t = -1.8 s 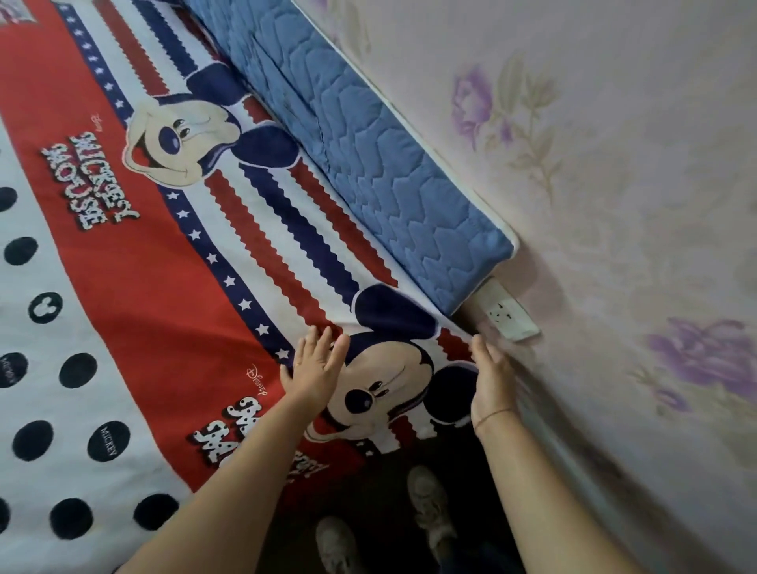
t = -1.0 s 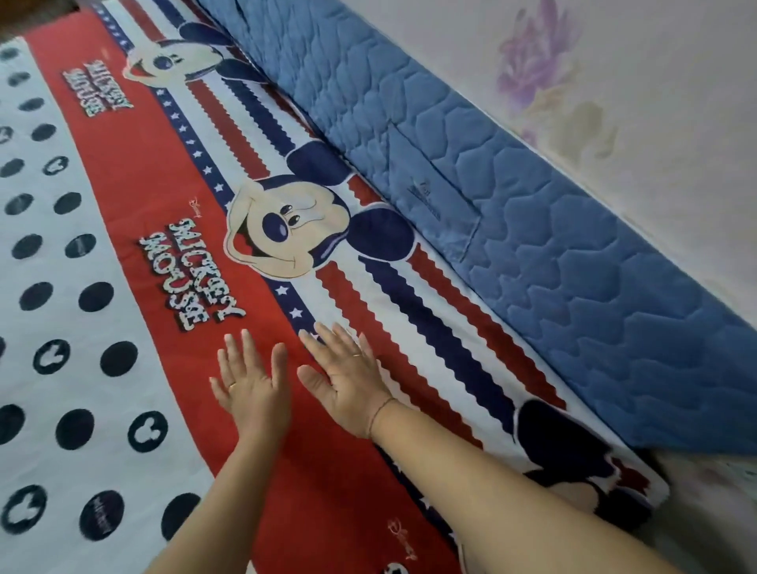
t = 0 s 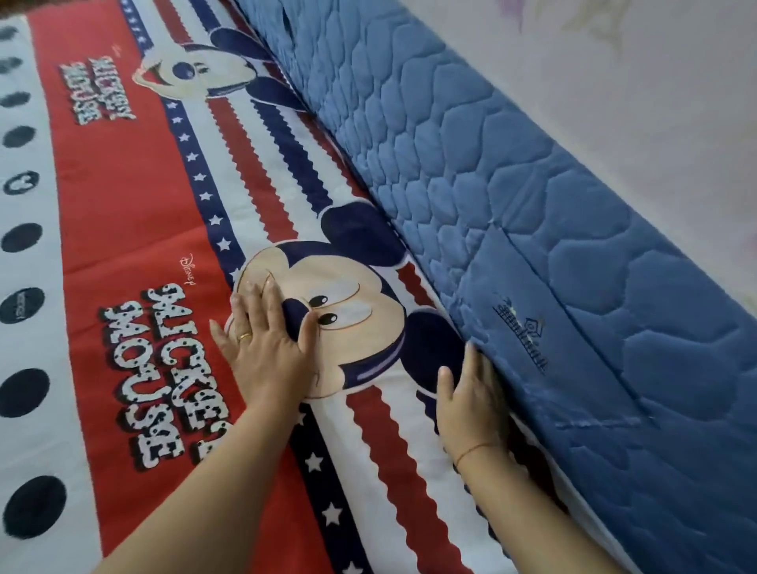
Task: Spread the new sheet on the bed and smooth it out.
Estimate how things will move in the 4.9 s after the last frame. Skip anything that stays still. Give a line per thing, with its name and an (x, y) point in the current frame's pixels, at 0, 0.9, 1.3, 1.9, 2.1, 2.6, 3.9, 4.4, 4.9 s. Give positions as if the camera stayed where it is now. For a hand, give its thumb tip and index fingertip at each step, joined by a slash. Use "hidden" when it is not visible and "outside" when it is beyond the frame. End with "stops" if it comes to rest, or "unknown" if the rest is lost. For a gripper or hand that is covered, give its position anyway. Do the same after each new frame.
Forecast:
Mickey Mouse patterned bed sheet: (225, 308) (191, 279) (177, 228) (163, 206) (164, 216) (206, 285) outside outside outside
left hand: (309, 309)/(264, 280) (278, 241)/(239, 220) (261, 206)/(230, 185) (261, 208)/(234, 189) (260, 206)/(232, 187) (291, 301)/(256, 274) outside outside outside
right hand: (444, 357)/(469, 333) (347, 208)/(362, 208) (275, 154)/(288, 128) (294, 128)/(321, 136) (291, 175)/(327, 156) (414, 339)/(442, 312) outside outside outside

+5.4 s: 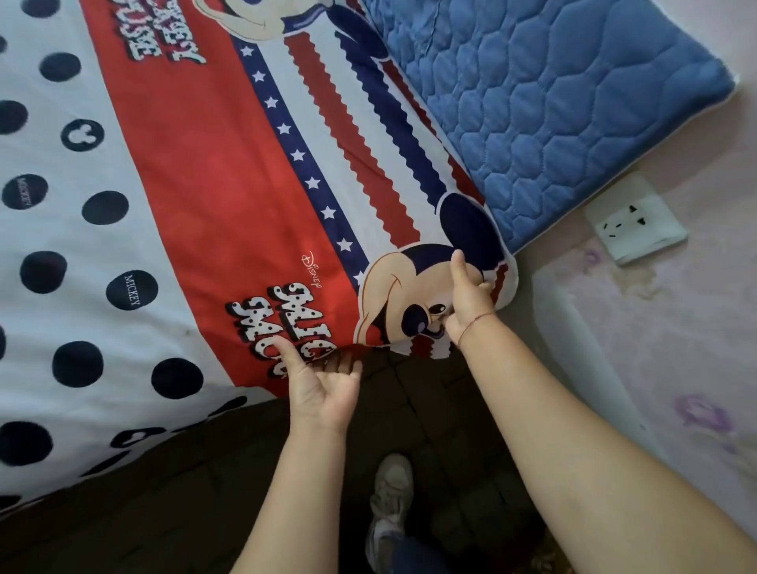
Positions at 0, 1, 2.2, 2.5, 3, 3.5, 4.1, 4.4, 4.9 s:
Mickey Mouse patterned bed sheet: (219, 213) (191, 174) (198, 197) (153, 199) (51, 247) outside outside outside outside
left hand: (277, 324)/(323, 333) (284, 309)/(308, 295) (339, 268)/(298, 234) (309, 317)/(274, 285) (100, 487)/(24, 468) outside outside outside outside
right hand: (452, 239)/(480, 270) (485, 219)/(457, 224) (476, 223)/(483, 227) (406, 251)/(439, 226) (311, 370)/(349, 320) (112, 398)/(130, 404) (3, 351)/(46, 341) (78, 399)/(120, 385) outside

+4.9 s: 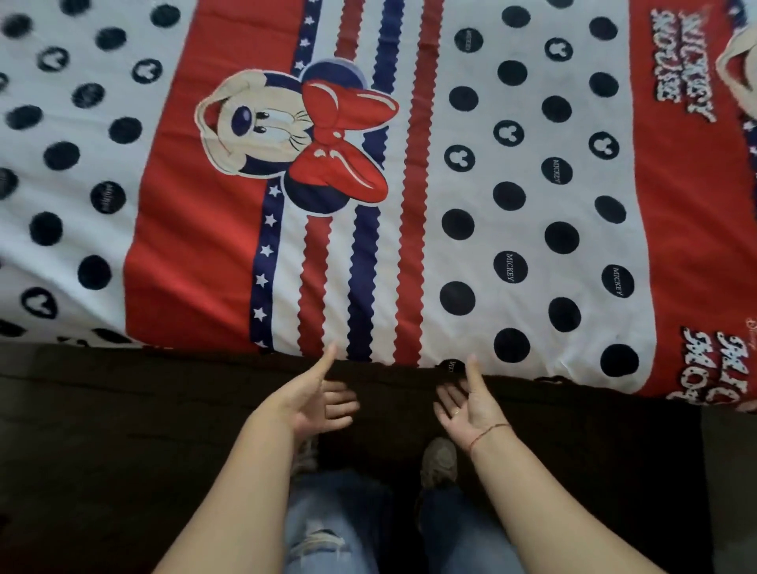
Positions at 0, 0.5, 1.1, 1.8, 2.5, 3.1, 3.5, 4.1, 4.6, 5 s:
Mickey Mouse patterned bed sheet: (378, 189) (233, 133) (173, 172) outside outside (70, 140) (161, 156) (205, 160) (174, 144) (186, 147)
left hand: (340, 345)/(350, 386) (246, 202)/(215, 164) (150, 223)/(129, 189) outside outside (81, 267)/(69, 222) (99, 322)/(37, 304) (80, 268)/(125, 287) (42, 255)/(88, 241) (106, 299)/(120, 294)
right hand: (464, 352)/(452, 372) (360, 250)/(392, 261) (193, 236)/(227, 208) outside outside (178, 278)/(228, 265) (207, 369)/(258, 372) (283, 274)/(272, 296) (278, 282)/(286, 275) (279, 300)/(282, 315)

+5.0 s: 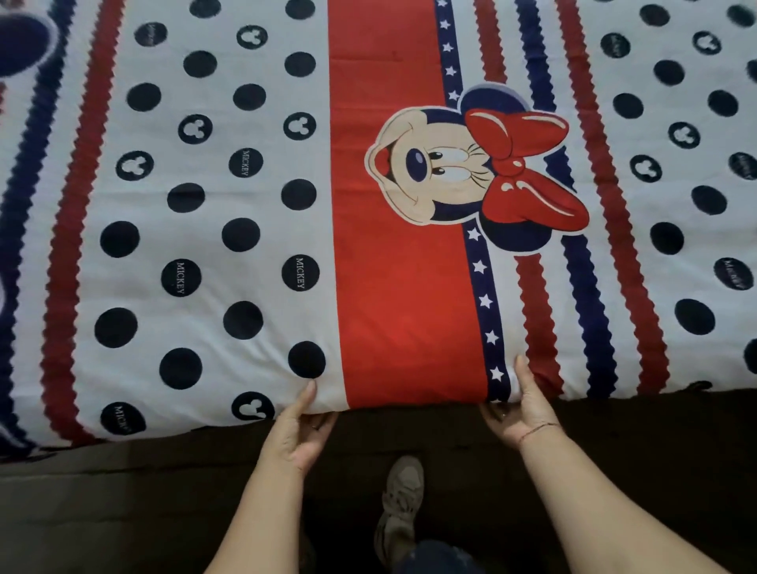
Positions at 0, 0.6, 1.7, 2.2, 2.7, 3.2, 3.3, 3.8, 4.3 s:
Mickey Mouse patterned bed sheet: (373, 201) (219, 209) (34, 218) (111, 207) outside outside outside outside outside
left hand: (321, 383)/(314, 373) (41, 379)/(91, 379) outside outside outside outside outside outside outside
right hand: (511, 351)/(500, 364) (265, 382)/(276, 406) (121, 366)/(157, 344) (181, 378)/(197, 396) outside outside outside outside outside

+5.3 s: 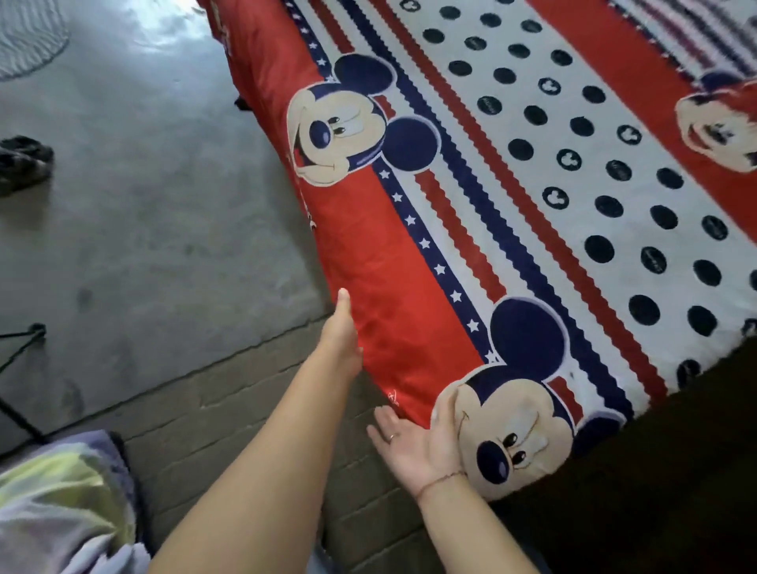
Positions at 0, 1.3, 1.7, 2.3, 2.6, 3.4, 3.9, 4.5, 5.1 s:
Mickey Mouse patterned bed sheet: (532, 201) (452, 171) (432, 115) (409, 71) (395, 90) (373, 25) outside (356, 10) outside
left hand: (349, 289)/(379, 303) (338, 254)/(328, 258) (287, 103)/(310, 137) (305, 55)/(331, 89) (296, 105)/(301, 133) outside/(263, 28) outside (246, 0)/(263, 30) outside
right hand: (448, 383)/(394, 407) (456, 385)/(428, 393) (356, 221)/(339, 266) (386, 169)/(397, 198) (351, 183)/(363, 229) (297, 66)/(283, 93) (290, 21)/(311, 65) (279, 35)/(296, 93) outside

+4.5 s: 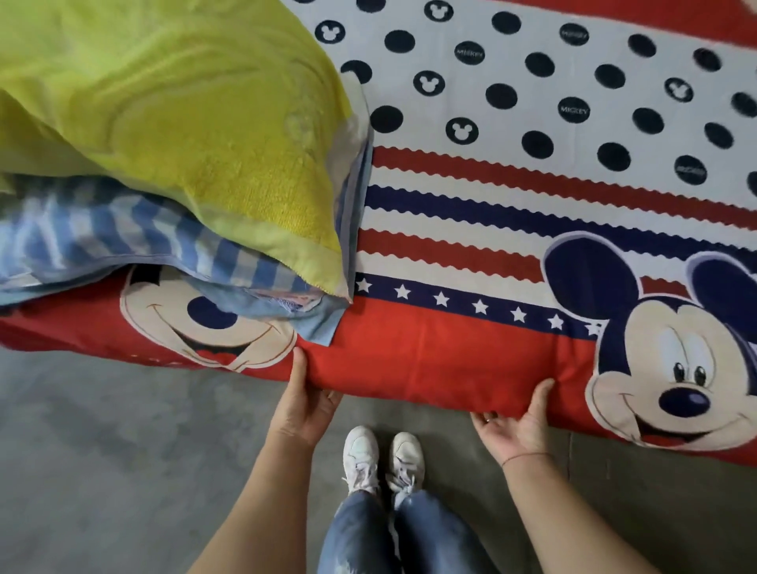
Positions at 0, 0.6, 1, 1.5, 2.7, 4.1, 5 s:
Mickey Mouse patterned bed sheet: (532, 231) (405, 193) (344, 239) (271, 330) outside outside hidden
left hand: (305, 343)/(331, 337) (36, 295)/(116, 308) outside/(74, 275) (27, 287)/(73, 291) outside/(16, 265) outside/(35, 165) unknown
right hand: (557, 378)/(502, 367) (225, 313)/(213, 347) (235, 300)/(218, 314) (208, 315)/(248, 324) outside outside unknown

